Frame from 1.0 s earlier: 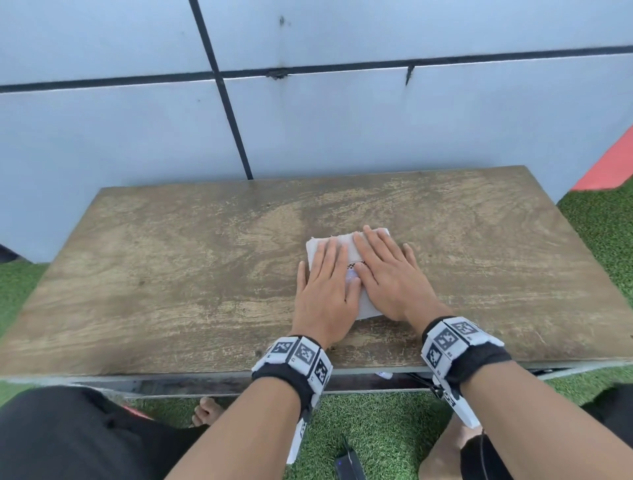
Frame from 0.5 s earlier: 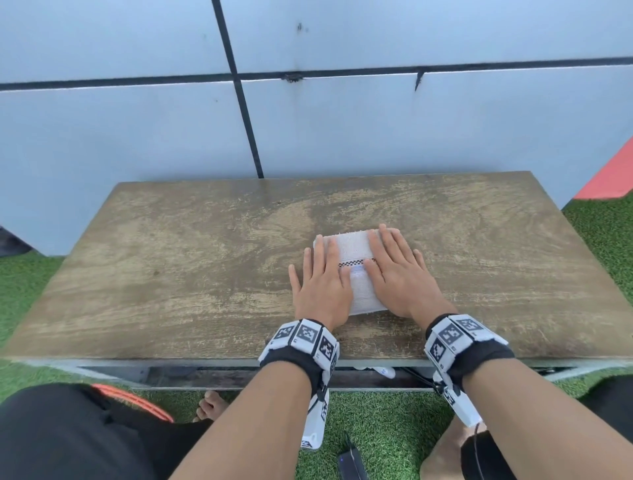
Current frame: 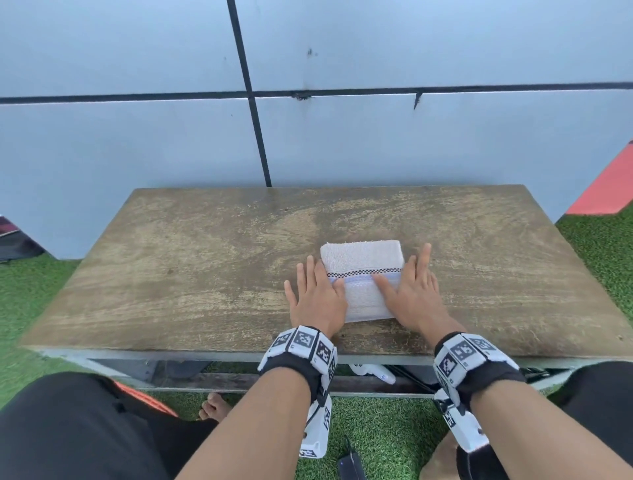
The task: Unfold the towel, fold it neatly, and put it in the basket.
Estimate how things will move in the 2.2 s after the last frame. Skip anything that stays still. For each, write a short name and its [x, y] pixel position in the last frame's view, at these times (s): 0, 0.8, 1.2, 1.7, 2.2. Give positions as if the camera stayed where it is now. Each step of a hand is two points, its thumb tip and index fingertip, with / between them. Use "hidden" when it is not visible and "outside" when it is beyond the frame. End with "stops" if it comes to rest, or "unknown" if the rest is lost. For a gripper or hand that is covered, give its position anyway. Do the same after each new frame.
folded white towel with checkered stripe: [363, 280] [239, 266] outside [33, 478] [92, 477]
left hand: [338, 276]/[318, 259] [202, 270]/[198, 247] outside outside outside
right hand: [376, 276]/[411, 254] [271, 277]/[259, 244] outside [49, 458]/[61, 435] [106, 444]/[72, 439]

